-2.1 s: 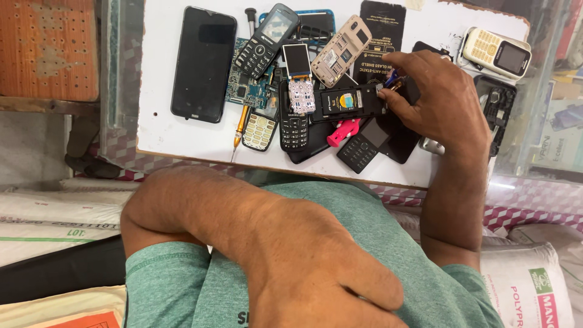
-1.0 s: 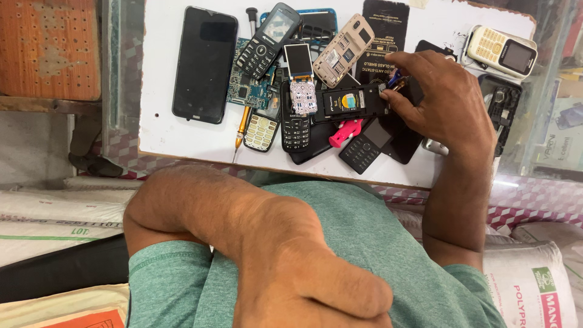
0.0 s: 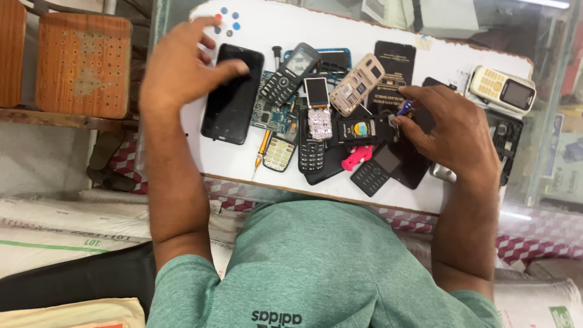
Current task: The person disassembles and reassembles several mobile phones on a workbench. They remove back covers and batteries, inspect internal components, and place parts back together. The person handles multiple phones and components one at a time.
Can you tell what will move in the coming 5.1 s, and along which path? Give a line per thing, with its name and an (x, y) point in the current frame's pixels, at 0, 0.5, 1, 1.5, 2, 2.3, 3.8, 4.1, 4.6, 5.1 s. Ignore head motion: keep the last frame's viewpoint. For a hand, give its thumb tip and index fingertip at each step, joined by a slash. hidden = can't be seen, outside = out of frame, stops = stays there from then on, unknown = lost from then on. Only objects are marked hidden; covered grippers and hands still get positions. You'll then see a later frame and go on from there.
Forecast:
black touchscreen smartphone: (232, 95) (227, 88) (233, 71) (242, 73) (228, 74) stops
black keypad phone: (290, 75) (290, 75) (290, 75) (290, 75) (290, 75) (307, 70) (295, 79) (294, 80) (290, 80) (289, 81)
left hand: (243, 68)/(220, 19) (251, 82)/(229, 25) (245, 86)/(245, 24) (258, 92)/(247, 19) (307, 89)/(307, 38) (310, 97)/(313, 42) (305, 96)/(311, 36) (305, 97)/(311, 37) (307, 95)/(309, 32) (307, 94)/(303, 32)
right hand: (397, 121)/(405, 90) (402, 123)/(408, 90) (403, 123)/(411, 88) (404, 125)/(410, 91) (408, 121)/(416, 88) (410, 120)/(418, 88) (413, 124)/(420, 92) stops

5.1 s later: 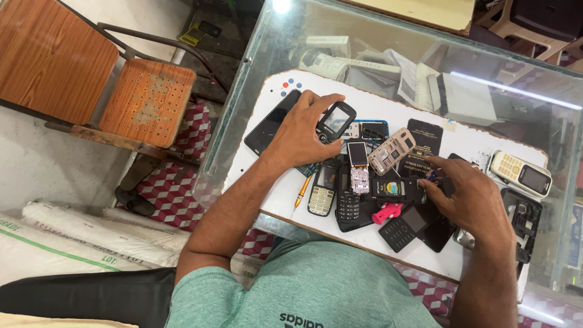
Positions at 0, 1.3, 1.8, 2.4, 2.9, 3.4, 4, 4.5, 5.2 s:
black keypad phone: (332, 127) (332, 126) (333, 126) (333, 128) (334, 135) (332, 144) (325, 148) (326, 147) (333, 140)
left hand: (337, 143)/(341, 98) (342, 143)/(340, 98) (343, 143)/(343, 96) (342, 145)/(345, 100) (343, 153)/(344, 107) (341, 157)/(344, 116) (338, 156)/(340, 121) (338, 154)/(340, 123) (333, 133)/(348, 117)
right hand: (422, 185)/(428, 159) (422, 183)/(429, 156) (422, 184)/(428, 156) (422, 184)/(428, 157) (423, 180)/(430, 156) (426, 210)/(434, 199) (425, 216)/(435, 206) (410, 146)/(414, 134) (395, 146)/(402, 134)

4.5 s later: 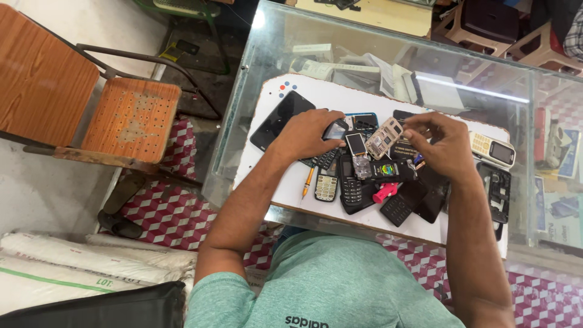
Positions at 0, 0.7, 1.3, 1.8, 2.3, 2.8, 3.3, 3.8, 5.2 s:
black keypad phone: (331, 139) (338, 118) (349, 106) stops
beige phone body with circuit board: (383, 138) (383, 139) (383, 135) (387, 142) (387, 136) (393, 134) (348, 114) (378, 120) (378, 128)
left hand: (342, 144)/(342, 117) (337, 126)/(350, 110) (342, 123)/(357, 106) (335, 121)/(352, 107) (347, 135)/(349, 111) (369, 142)/(367, 118) (353, 126)/(358, 99) (377, 143)/(369, 95) (378, 152)/(374, 85)
right hand: (407, 133)/(409, 122) (392, 134)/(396, 124) (382, 138)/(386, 128) (374, 169)/(382, 124) (381, 158)/(390, 115) (379, 161)/(398, 110) (389, 137)/(403, 118) (375, 157)/(394, 116) (377, 155)/(385, 111)

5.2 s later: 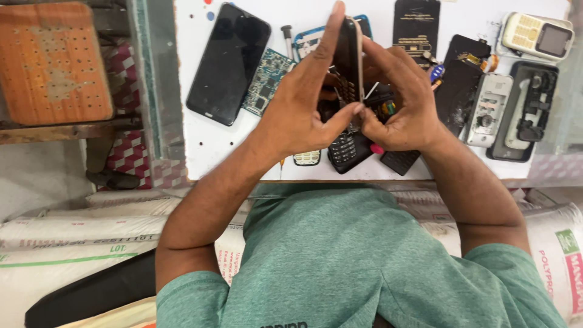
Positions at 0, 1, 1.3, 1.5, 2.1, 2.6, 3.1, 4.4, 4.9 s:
beige phone body with circuit board: (358, 62) (371, 78) (378, 80) (383, 78) (393, 68) (392, 56) (355, 61) (356, 63) (356, 65)
black phone front cover with keypad: (347, 62) (358, 80) (364, 82) (367, 79) (376, 68) (389, 57) (343, 60) (344, 63) (344, 66)
left hand: (360, 109)/(331, 15) (369, 115)/(362, 29) (372, 119)/(374, 37) (370, 121)/(379, 45) (342, 81)/(381, 42) (358, 103)/(345, 15) (350, 86)/(317, 10) (363, 108)/(317, 19) (364, 110)/(318, 25)
right hand: (361, 107)/(365, 38) (373, 91)/(377, 37) (384, 84)/(389, 40) (391, 80)/(391, 42) (397, 93)/(398, 38) (408, 92)/(441, 41) (362, 112)/(369, 70) (366, 109)/(367, 63) (363, 107)/(359, 70)

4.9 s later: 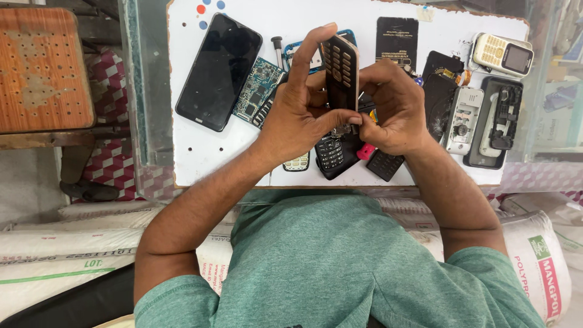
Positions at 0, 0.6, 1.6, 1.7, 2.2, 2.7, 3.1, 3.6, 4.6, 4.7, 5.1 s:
beige phone body with circuit board: (353, 77) (361, 82) (368, 95) (368, 91) (382, 73) (327, 67) (277, 66) (294, 74) (315, 88) (330, 102) (341, 108)
black phone front cover with keypad: (341, 77) (349, 81) (358, 94) (357, 90) (312, 55) (265, 45) (234, 37) (251, 41) (277, 42) (303, 52) (308, 61)
small loose LCD screen: (360, 97) (360, 97) (360, 97) (360, 97) (360, 97) (354, 96) (351, 95) (348, 93) (385, 52) (393, 46) (408, 57)
left hand: (359, 119)/(319, 38) (359, 124)/(328, 40) (363, 136)/(356, 45) (358, 135)/(350, 42) (316, 93)/(319, 34) (305, 69)/(288, 34) (265, 46)/(260, 25) (303, 67)/(280, 29) (316, 82)/(315, 29) (333, 95)/(337, 46) (342, 103)/(343, 66)
right hand: (358, 117)/(355, 82) (364, 105)/(363, 78) (375, 99)/(385, 57) (376, 95)/(385, 50) (396, 68)/(394, 32) (362, 93)/(364, 61) (358, 96)/(366, 74) (365, 96)/(358, 74) (415, 67)/(408, 42) (414, 61)/(415, 38) (420, 62)/(410, 53)

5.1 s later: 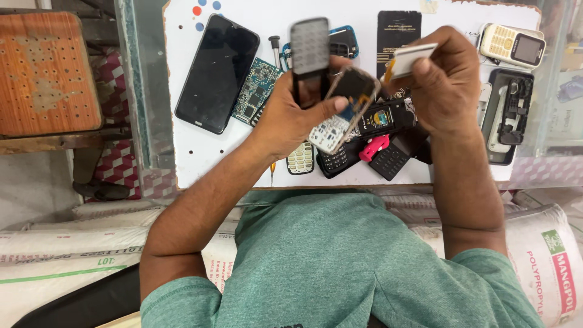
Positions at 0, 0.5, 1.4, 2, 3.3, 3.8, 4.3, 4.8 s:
beige phone body with circuit board: (344, 109) (341, 65) (376, 86) (335, 20) (374, 103) (373, 105) (372, 98) (363, 51)
black phone front cover with keypad: (311, 62) (269, 50) (324, 76) (303, 73) (355, 87) (356, 87) (348, 90) (347, 86)
small loose LCD screen: (411, 61) (346, 93) (362, 102) (346, 99) (377, 78) (372, 78) (359, 85) (355, 80)
left hand: (345, 105)/(346, 67) (314, 71)/(310, 59) (324, 85)/(362, 76) (306, 87)/(346, 52) (357, 110)/(363, 99) (357, 110)/(363, 75) (354, 103)/(357, 83) (352, 94)/(352, 89)
right hand: (425, 63)/(415, 54) (356, 93)/(351, 86) (377, 101)/(370, 96) (352, 105)/(353, 98) (397, 77)/(405, 75) (388, 72)/(396, 67) (370, 82)/(383, 78) (361, 93)/(384, 60)

